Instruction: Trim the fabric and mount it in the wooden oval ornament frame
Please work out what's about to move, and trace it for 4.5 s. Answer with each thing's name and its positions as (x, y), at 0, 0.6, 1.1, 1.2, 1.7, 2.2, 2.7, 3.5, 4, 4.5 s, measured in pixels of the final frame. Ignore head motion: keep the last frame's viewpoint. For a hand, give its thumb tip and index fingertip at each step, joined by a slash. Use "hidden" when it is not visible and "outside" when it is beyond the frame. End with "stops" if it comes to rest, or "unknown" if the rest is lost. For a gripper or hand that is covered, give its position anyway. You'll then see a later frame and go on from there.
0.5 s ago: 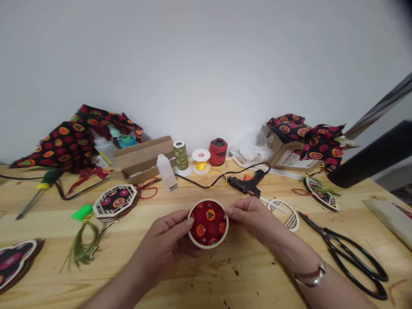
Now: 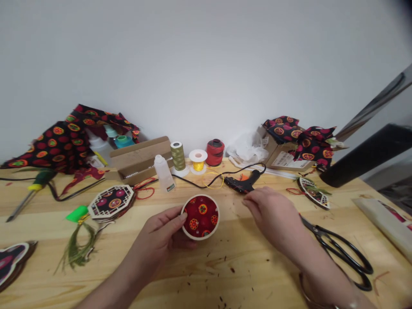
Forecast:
round fabric-covered wooden ornament: (200, 217) (200, 217) (197, 219) (197, 217) (197, 215) (208, 228) (209, 229) (210, 233) (205, 249) (205, 254)
round wooden lattice frame: (277, 214) (279, 215) (283, 231) (254, 216) (232, 204) (229, 208) stops
left hand: (193, 214)/(197, 206) (193, 215)/(198, 208) (193, 213)/(199, 208) (193, 212)/(199, 207) (192, 212)/(197, 207) (200, 220)/(207, 211) (200, 222)/(209, 210) (186, 238)/(208, 233) (175, 263)/(205, 256) (181, 275)/(211, 267)
right hand: (248, 202)/(246, 208) (287, 223)/(281, 230) (309, 240)/(303, 238) (284, 216)/(276, 219) (241, 217)/(241, 221) (222, 218)/(220, 226) (225, 220)/(229, 226) (229, 226)/(225, 232) (220, 239)/(224, 245) (216, 244)/(209, 251)

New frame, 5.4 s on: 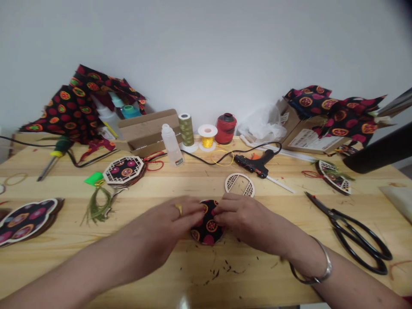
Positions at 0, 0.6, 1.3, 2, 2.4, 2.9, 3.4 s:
round wooden lattice frame: (239, 186) (239, 186) (238, 186) (205, 202) (195, 223) (191, 233) (185, 238)
left hand: (181, 226)/(214, 220) (207, 223)/(220, 225) (192, 204)/(208, 201) (201, 199)/(205, 192) (192, 203)/(201, 206) (189, 240)/(201, 237) (186, 243)/(198, 240)
right hand: (221, 219)/(218, 231) (220, 223)/(217, 230) (241, 198)/(240, 201) (218, 224)/(217, 227) (274, 154)/(268, 158) (191, 151)/(191, 145) (167, 149)/(173, 151)

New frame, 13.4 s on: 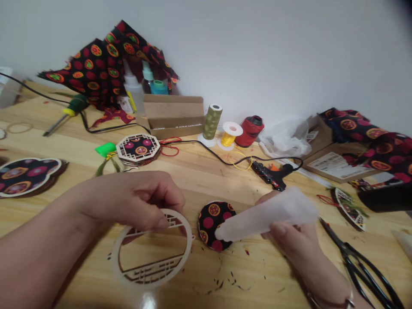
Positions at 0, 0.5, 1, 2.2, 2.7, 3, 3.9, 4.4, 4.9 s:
round wooden lattice frame: hidden (170, 212) (185, 201) (191, 211) stops
translucent plastic glue bottle: (269, 215) (250, 227) (247, 229) (272, 231) (256, 228) (256, 231) (271, 221) (262, 227) (275, 219)
right hand: (268, 225)/(261, 208) (239, 244)/(241, 217) (236, 248)/(239, 219) (277, 248)/(260, 222) (250, 252)/(247, 226) (250, 256)/(246, 228) (269, 235)/(265, 223) (261, 251)/(256, 224) (271, 231)/(272, 223)

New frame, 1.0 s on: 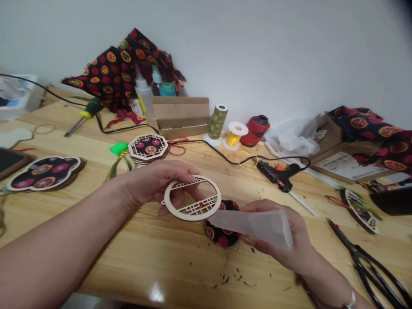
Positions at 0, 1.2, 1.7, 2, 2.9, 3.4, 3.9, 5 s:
round wooden lattice frame: (192, 197) (199, 207) stops
translucent plastic glue bottle: (253, 225) (277, 227) (262, 224) (262, 227) (276, 218) (268, 224) (281, 216) (269, 224)
left hand: (196, 186)/(197, 197) (201, 193)/(204, 204) (204, 197)/(211, 208) (204, 197)/(210, 207) (208, 200)/(206, 206) (204, 198)/(207, 207) (205, 199)/(210, 209) (204, 201)/(213, 208)
right hand: (242, 243)/(244, 216) (283, 243)/(266, 218) (256, 247)/(252, 222) (256, 250)/(252, 224) (275, 231)/(271, 220) (267, 247)/(262, 220) (277, 228)/(277, 220) (264, 245)/(260, 222)

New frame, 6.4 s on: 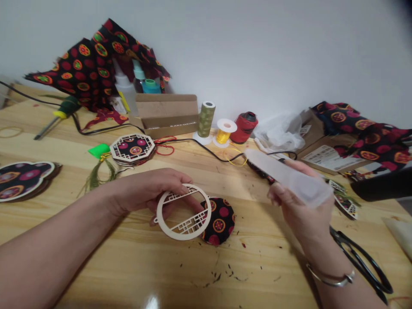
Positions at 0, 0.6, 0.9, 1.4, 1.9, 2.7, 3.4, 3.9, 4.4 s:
round wooden lattice frame: (183, 212) (190, 215) (200, 212) (204, 213) (206, 217) (219, 216) (216, 218) stops
translucent plastic glue bottle: (291, 179) (287, 158) (252, 160) (249, 157) (253, 160) stops
left hand: (193, 199)/(200, 210) (197, 194)/(194, 201) (202, 194)/(206, 201) (202, 196)/(205, 201) (202, 200)/(198, 198) (209, 197)/(205, 201) (207, 209)/(193, 214) (205, 207)/(193, 214) (203, 206)/(192, 211)
right hand: (272, 185)/(284, 166) (280, 168)/(288, 154) (246, 169)/(248, 157) (243, 167)/(245, 154) (246, 170)/(250, 160) (231, 195)/(237, 205) (226, 205)/(238, 213) stops

